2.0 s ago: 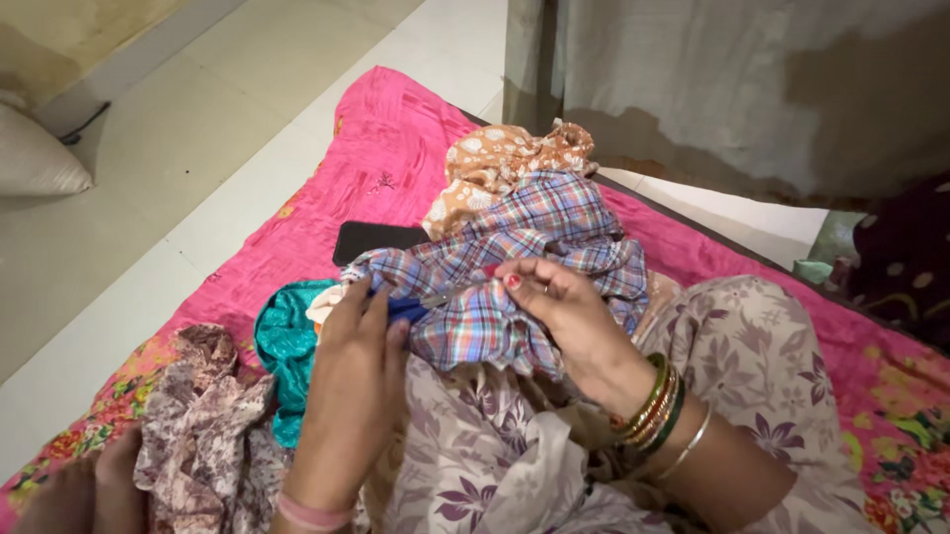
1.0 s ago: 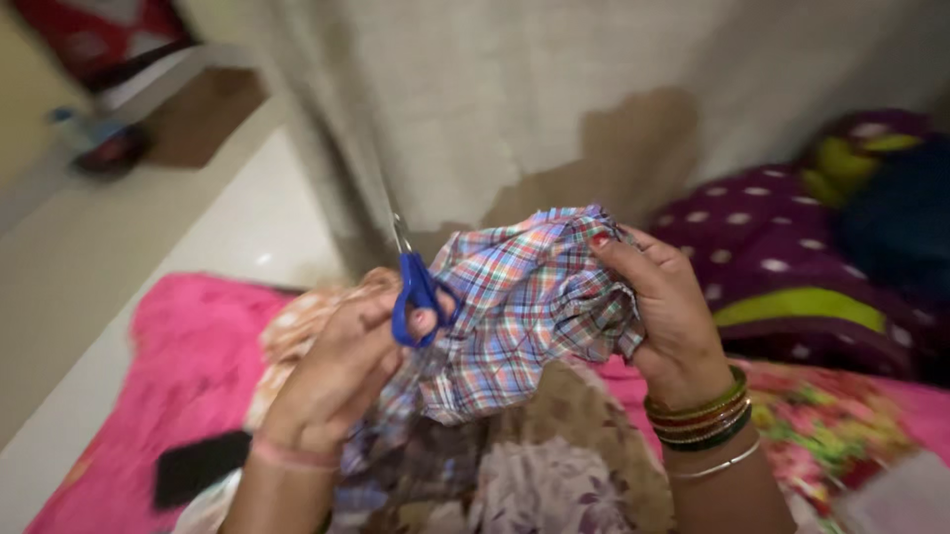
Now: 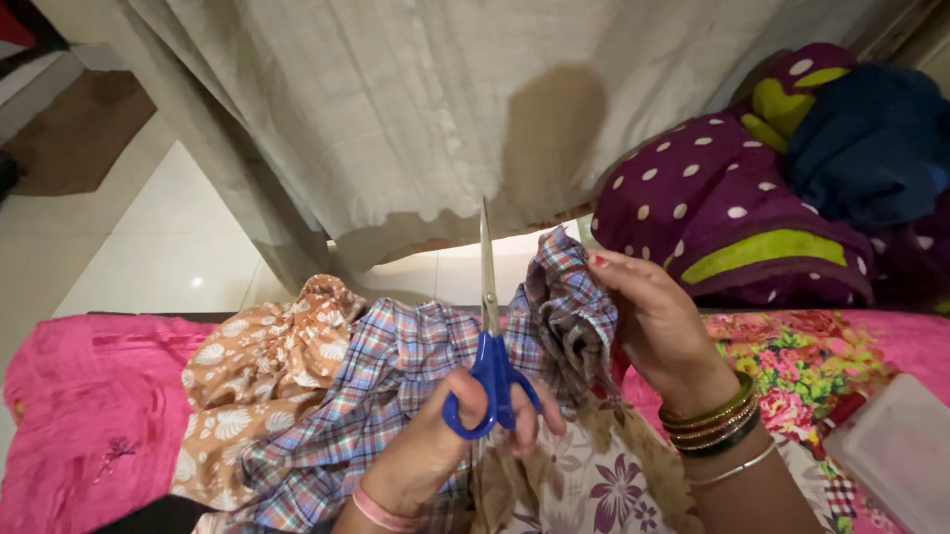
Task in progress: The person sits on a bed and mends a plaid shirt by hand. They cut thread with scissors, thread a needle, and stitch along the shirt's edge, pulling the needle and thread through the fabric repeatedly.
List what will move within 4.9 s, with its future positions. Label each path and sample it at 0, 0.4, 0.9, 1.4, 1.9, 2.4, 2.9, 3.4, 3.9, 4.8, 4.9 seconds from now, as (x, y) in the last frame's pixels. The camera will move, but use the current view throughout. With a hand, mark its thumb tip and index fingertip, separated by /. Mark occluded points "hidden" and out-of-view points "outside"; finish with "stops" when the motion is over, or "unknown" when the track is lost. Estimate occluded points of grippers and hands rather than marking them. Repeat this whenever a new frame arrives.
blue-handled scissors: (490, 329) (530, 368) (520, 364) (518, 363) (500, 357) (492, 352) (489, 363) (444, 356) (144, 431) outside outside
plaid shirt with red trim: (445, 363) (438, 377) (431, 374) (421, 384) (420, 380) (422, 382) (405, 378) (404, 383) (373, 450) (301, 527) outside
left hand: (453, 395)/(520, 445) (502, 424)/(551, 476) (492, 421)/(525, 479) (484, 424)/(524, 478) (465, 427)/(514, 452) (441, 419)/(507, 439) (459, 423)/(512, 455) (402, 414)/(482, 446) (196, 431)/(143, 502) (189, 460)/(177, 446) (199, 435)/(201, 401)
right hand: (598, 263)/(564, 255) (588, 257)/(551, 251) (582, 258)/(550, 258) (568, 268)/(532, 253) (512, 280)/(496, 279) (497, 252)/(502, 266) (492, 264)/(490, 285) (507, 252)/(476, 262) (450, 309)/(423, 330) (324, 390)/(297, 406) (283, 402)/(256, 418)

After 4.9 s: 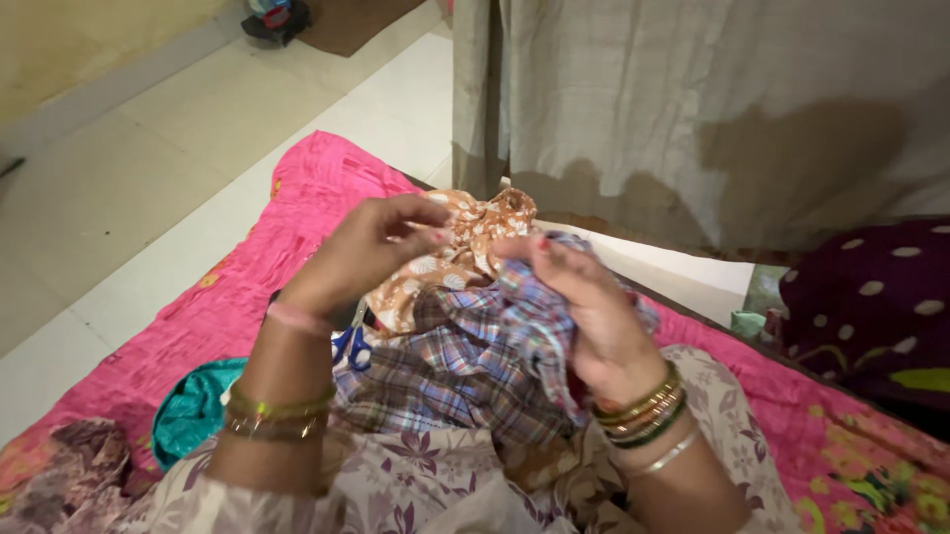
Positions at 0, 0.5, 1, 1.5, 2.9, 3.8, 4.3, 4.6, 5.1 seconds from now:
plaid shirt with red trim: (490, 356) (477, 322) (473, 323) (475, 319) (491, 325) (503, 320) (491, 326) stops
sewing needle with thread: hidden hidden (433, 245) hidden (461, 247) (489, 245) (478, 248) (465, 264) hidden
left hand: (442, 244)/(446, 221) (432, 259)/(434, 260) (423, 234)/(424, 239) (399, 217)/(404, 224) (434, 237)/(423, 260) (476, 264)/(467, 248) (450, 260)/(447, 269) (433, 249)/(415, 241) (427, 260)/(418, 245)
right hand: (541, 249)/(506, 252) (467, 260)/(440, 251) (467, 281)/(459, 270) (486, 278)/(482, 265) (502, 261)/(491, 257) (518, 257)/(509, 245) (509, 260)/(503, 256) (508, 274)/(504, 273) (517, 269)/(514, 267)

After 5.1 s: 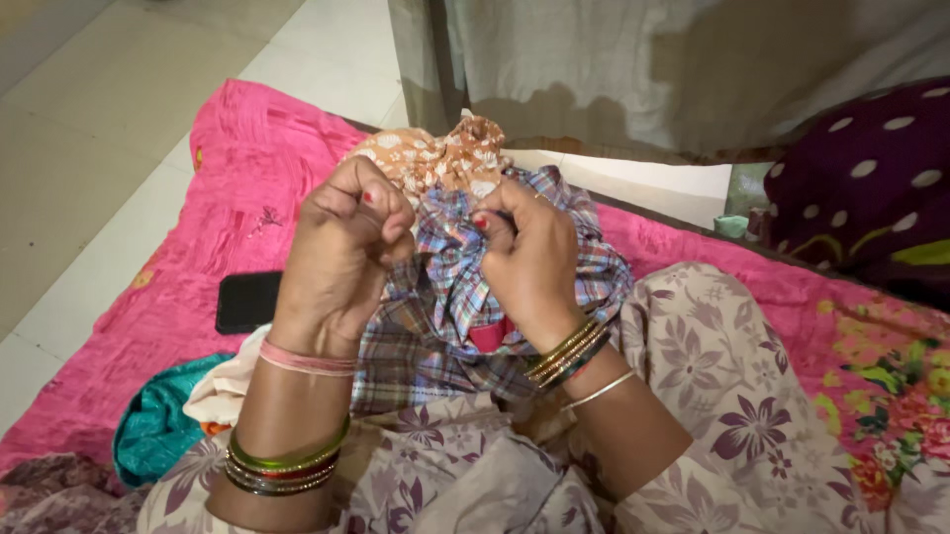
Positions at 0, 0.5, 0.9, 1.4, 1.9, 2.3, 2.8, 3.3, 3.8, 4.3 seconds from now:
blue-handled scissors: (321, 304) (321, 304) (321, 304) (321, 304) (321, 304) (321, 304) (321, 304) (321, 304) (321, 304) (334, 280)
plaid shirt with red trim: (468, 289) (471, 289) (464, 295) (475, 292) (470, 282) (470, 275) (437, 276) (439, 274) (460, 285) (465, 284)
left hand: (389, 223)/(374, 208) (320, 173)/(331, 188) (291, 163)/(303, 186) (249, 147)/(268, 171) (311, 200)/(313, 222) (352, 225)/(349, 233) (328, 237)/(329, 235) (348, 225)/(353, 237) (325, 263)/(325, 267) (349, 299)/(320, 296)
right hand: (492, 218)/(488, 216) (475, 225)/(465, 232) (447, 251)/(432, 242) (374, 269)/(355, 250) (437, 192)/(425, 197) (421, 200)/(409, 201) (417, 204)/(416, 204) (419, 187)/(409, 191) (413, 217)/(410, 216) (415, 214)/(413, 217)

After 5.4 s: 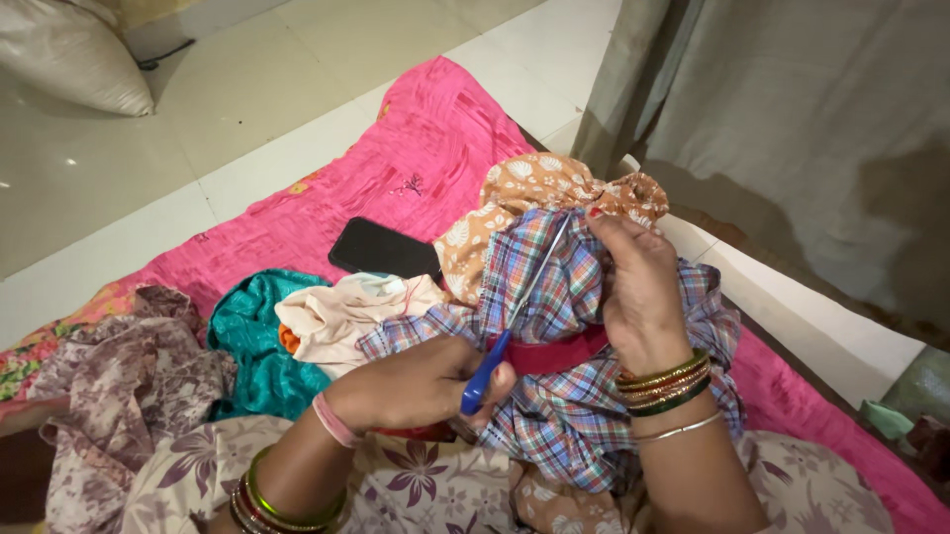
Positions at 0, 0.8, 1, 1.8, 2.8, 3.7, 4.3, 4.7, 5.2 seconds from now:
blue-handled scissors: (509, 329) (511, 326) (511, 324) (472, 243) (389, 352) stops
plaid shirt with red trim: (564, 334) (572, 342) (568, 341) (581, 367) (548, 362) (543, 369) (543, 375) stops
left hand: (519, 380)/(467, 420) (508, 386)/(447, 385) (506, 384)/(444, 383) (459, 279)/(467, 347) (463, 228)/(472, 236) (479, 257)/(475, 244) (492, 271)/(481, 262) (477, 246)/(480, 252) (427, 221)/(445, 213)
right hand: (596, 219)/(590, 218) (596, 216)/(590, 215) (596, 219)/(588, 218) (507, 273)/(495, 276) (551, 251)/(541, 239) (530, 268)/(520, 254) (526, 267)/(519, 252) (520, 271)/(515, 257) (524, 277)/(516, 257)

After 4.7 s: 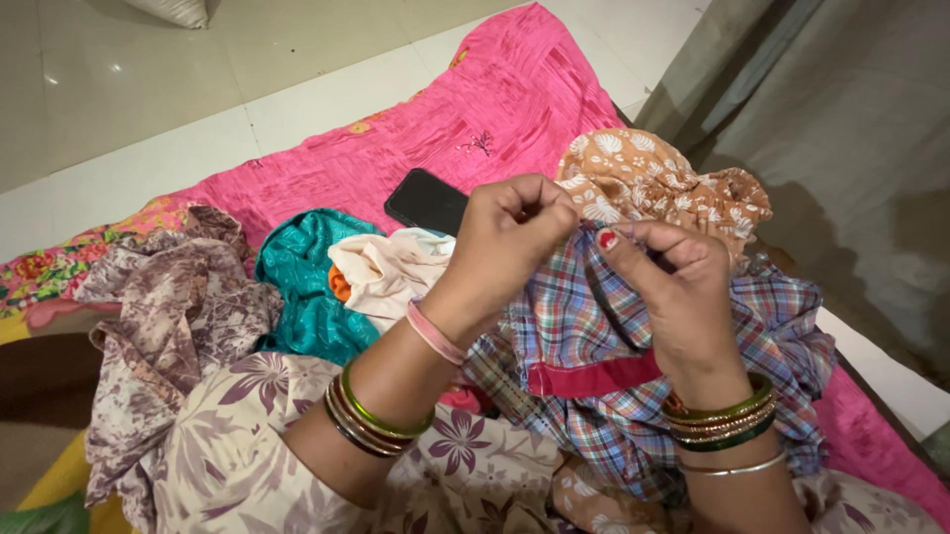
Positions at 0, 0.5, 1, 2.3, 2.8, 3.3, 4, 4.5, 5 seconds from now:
sewing needle with thread: hidden hidden hidden hidden hidden hidden (575, 247) (508, 186) (441, 125)
left hand: (572, 211)/(572, 218) (524, 175)/(545, 169) (575, 252)/(576, 254) (531, 208)/(531, 219) (565, 281)/(575, 254) (597, 286)/(589, 255) (551, 246)/(561, 244) (530, 181)/(522, 192) (422, 100)/(433, 114)
right hand: (610, 245)/(606, 230) (615, 252)/(612, 229) (620, 294)/(610, 284) (619, 257)/(624, 226) (641, 266)/(636, 260) (658, 256)/(647, 253) (648, 259)/(645, 259) (620, 273)/(595, 239) (614, 270)/(611, 243)

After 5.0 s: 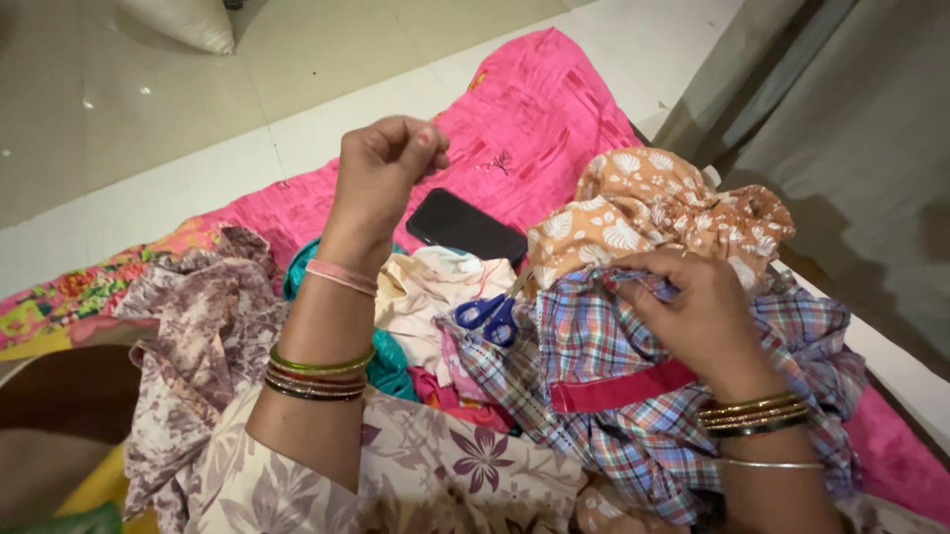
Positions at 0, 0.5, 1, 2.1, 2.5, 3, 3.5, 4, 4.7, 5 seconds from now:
plaid shirt with red trim: (646, 386) (650, 383) (651, 387) (640, 382) (640, 373) (655, 372) (662, 391) outside (568, 427) (575, 407)
sewing needle with thread: (453, 153) (438, 212) stops
left hand: (434, 130)/(445, 142) (425, 181)/(423, 180) (439, 192)/(424, 165) (595, 263)/(603, 263) (572, 266)/(573, 264) (616, 257)/(642, 238) (624, 310)/(715, 257) (255, 358)/(264, 340) (577, 314)/(585, 301) (599, 296)/(598, 288)
right hand: (626, 290)/(622, 263) (623, 287)/(621, 270) (629, 287)/(629, 265) (666, 269)/(649, 267) (688, 293)/(685, 278) (613, 306)/(649, 252) (753, 289)/(716, 258) (794, 270)/(667, 378) (697, 293)/(677, 277) (717, 274)/(677, 262)

